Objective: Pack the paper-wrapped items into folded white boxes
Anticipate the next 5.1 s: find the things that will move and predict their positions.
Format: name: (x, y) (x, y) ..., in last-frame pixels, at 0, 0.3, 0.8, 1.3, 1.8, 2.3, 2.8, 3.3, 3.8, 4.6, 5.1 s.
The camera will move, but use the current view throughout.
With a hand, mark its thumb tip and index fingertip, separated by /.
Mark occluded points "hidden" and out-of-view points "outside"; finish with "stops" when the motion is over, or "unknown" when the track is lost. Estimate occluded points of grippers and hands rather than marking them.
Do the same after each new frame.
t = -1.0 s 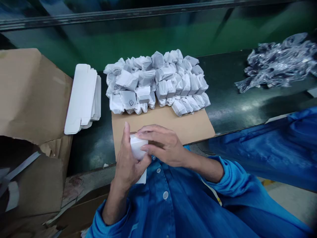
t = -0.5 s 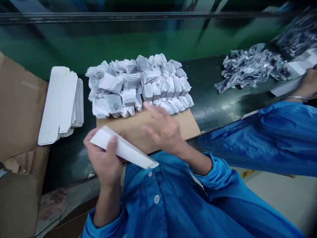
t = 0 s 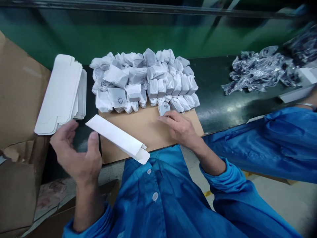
white carton box: (117, 137) (113, 137) (103, 148) (101, 149) (98, 151) (225, 100) (219, 96) stops
white carton box: hidden hidden hidden hidden hidden (53, 88) (120, 106) (138, 145) (148, 144) (129, 154) (133, 158)
paper-wrapped item: (164, 108) (157, 123) (150, 140) (139, 137) hidden hidden hidden hidden hidden hidden hidden
left hand: (99, 134)/(76, 120) (128, 153)/(138, 143) (129, 151)/(141, 152) (127, 151)/(138, 149) (130, 149)/(136, 142) (70, 117)/(65, 106) (130, 160)/(121, 151) (112, 148)/(116, 143) (123, 147)/(126, 142) (138, 145)/(121, 128) (142, 148)/(129, 134)
right hand: (166, 120)/(156, 118) (159, 123)/(157, 118) (153, 146)/(149, 131) (142, 141)/(138, 137) (130, 146)/(128, 126) (231, 73)/(239, 71) (114, 129)/(113, 120) (146, 155)/(138, 130) (152, 151)/(143, 134) (136, 153)/(129, 136) (129, 140)/(132, 133)

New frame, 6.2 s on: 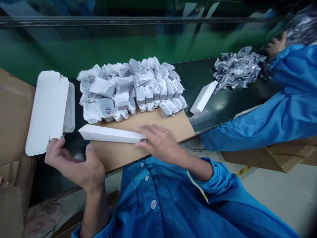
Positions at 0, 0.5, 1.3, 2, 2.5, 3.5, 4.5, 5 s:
white carton box: (204, 98) (204, 98) (204, 98) (204, 98) (204, 98) (212, 102) (210, 85) (200, 92)
white carton box: (113, 135) (111, 142) (106, 150) (106, 150) (104, 151) (225, 107) (225, 86) (230, 86)
paper-wrapped item: (165, 109) (159, 114) (157, 130) (148, 140) hidden hidden hidden hidden
left hand: (91, 146)/(72, 134) (129, 143)/(128, 127) (125, 150)/(143, 143) (124, 153)/(142, 152) (129, 148)/(140, 137) (208, 125)/(214, 116) (220, 118)/(224, 102) (168, 136)/(175, 122)
right hand: (140, 140)/(138, 127) (163, 118)/(154, 111) (163, 133)/(163, 135) (153, 144)/(145, 135) (135, 143)/(130, 128) (217, 110)/(219, 103) (218, 93)/(219, 88) (210, 101)/(210, 93)

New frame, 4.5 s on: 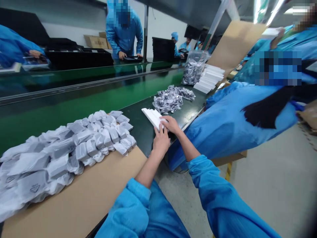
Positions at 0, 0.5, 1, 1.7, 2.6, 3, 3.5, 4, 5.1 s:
white carton box: (151, 118) (141, 127) stops
white carton box: (158, 118) (141, 127) (127, 137) stops
white carton box: hidden hidden outside outside (54, 223) outside outside (43, 237) outside
left hand: (168, 140)/(165, 127) (103, 188)/(108, 171) outside unknown
right hand: (158, 122)/(159, 118) (140, 137)/(139, 131) outside outside (78, 208)/(70, 198) outside/(41, 224) (66, 183)/(67, 189) (60, 210)/(61, 201) (53, 237)/outside

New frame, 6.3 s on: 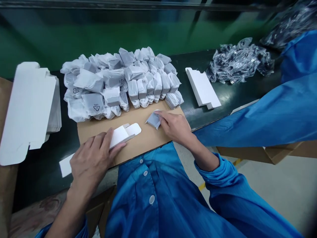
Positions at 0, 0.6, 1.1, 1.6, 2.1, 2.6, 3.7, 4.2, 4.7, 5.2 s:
white carton box: (99, 147) (97, 151) (92, 154) (187, 127) (189, 91) stops
white carton box: hidden hidden hidden hidden outside (97, 102) (125, 140) (105, 160) (115, 169) (113, 165)
paper-wrapped item: (154, 120) (146, 139) hidden hidden hidden hidden hidden hidden hidden hidden
left hand: (124, 147)/(115, 127) (122, 148)/(135, 146) (122, 148)/(129, 143) (134, 158)/(130, 156) (62, 129)/(37, 113) (111, 155)/(97, 140) (94, 150)/(88, 136) (124, 145)/(103, 129) (133, 151)/(122, 140) (133, 150)/(111, 127)
right hand: (163, 115)/(157, 107) (150, 141)/(144, 129) (133, 143)/(122, 127) (197, 103)/(184, 91) (188, 70)/(184, 66) (101, 132)/(103, 116) (143, 137)/(138, 125) (118, 161)/(112, 135) (116, 129)/(122, 133) (117, 150)/(112, 149)

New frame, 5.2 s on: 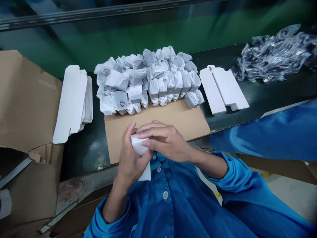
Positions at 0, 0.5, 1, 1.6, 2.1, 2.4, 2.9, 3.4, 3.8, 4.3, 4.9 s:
white carton box: (142, 154) (120, 139) (126, 137) (120, 142) (117, 142) (116, 145) (288, 74) (254, 85) (250, 86) stops
white carton box: hidden hidden hidden hidden hidden hidden hidden hidden (68, 99) (118, 103) (138, 133)
flat white carton blank: hidden hidden hidden hidden hidden hidden hidden hidden hidden (98, 102) (86, 106)
paper-wrapped item: (191, 100) (194, 99) (175, 118) (171, 124) (150, 134) hidden hidden hidden hidden hidden hidden
left hand: (152, 145)/(135, 122) (101, 129)/(95, 127) (142, 151)/(142, 131) (137, 142)/(151, 138) (136, 143)/(150, 141) (138, 141)/(147, 131) unknown
right hand: (141, 143)/(137, 141) (185, 104)/(186, 97) (184, 116)/(177, 106) (172, 132)/(169, 121) (155, 139)/(146, 124) (144, 142)/(143, 121) outside/(309, 17) (240, 56)/(235, 60) (134, 146)/(118, 144) (113, 120)/(114, 117) (146, 137)/(146, 131)

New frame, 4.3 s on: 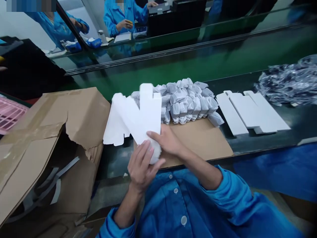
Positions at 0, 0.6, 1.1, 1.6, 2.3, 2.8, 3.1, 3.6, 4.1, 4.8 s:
white carton box: (150, 120) (162, 145) (169, 155) (176, 154) (157, 145) (161, 161) (164, 165) (166, 163) (162, 160) (155, 156)
flat white carton blank: (131, 119) (122, 121) (120, 119) stops
paper-wrapped item: (215, 119) (215, 119) (215, 119) (215, 119) (215, 119) (215, 119) (215, 119) (215, 119) (215, 119) (197, 146)
left hand: (155, 156)/(148, 147) (121, 110)/(105, 96) (152, 156)/(150, 149) (157, 153)/(155, 147) (171, 147)/(145, 133) (169, 159)/(162, 144) (169, 159)/(164, 146) (171, 162)/(159, 134) (156, 144)/(146, 137) (149, 158)/(160, 145)
right hand: (146, 133)/(144, 131) (170, 149)/(169, 145) (176, 166)/(171, 142) (182, 159)/(175, 142) (169, 164)/(168, 143) (174, 143)/(168, 138) (171, 142)/(169, 141) (170, 150)/(164, 148) (194, 132)/(191, 123) (206, 142)/(190, 138)

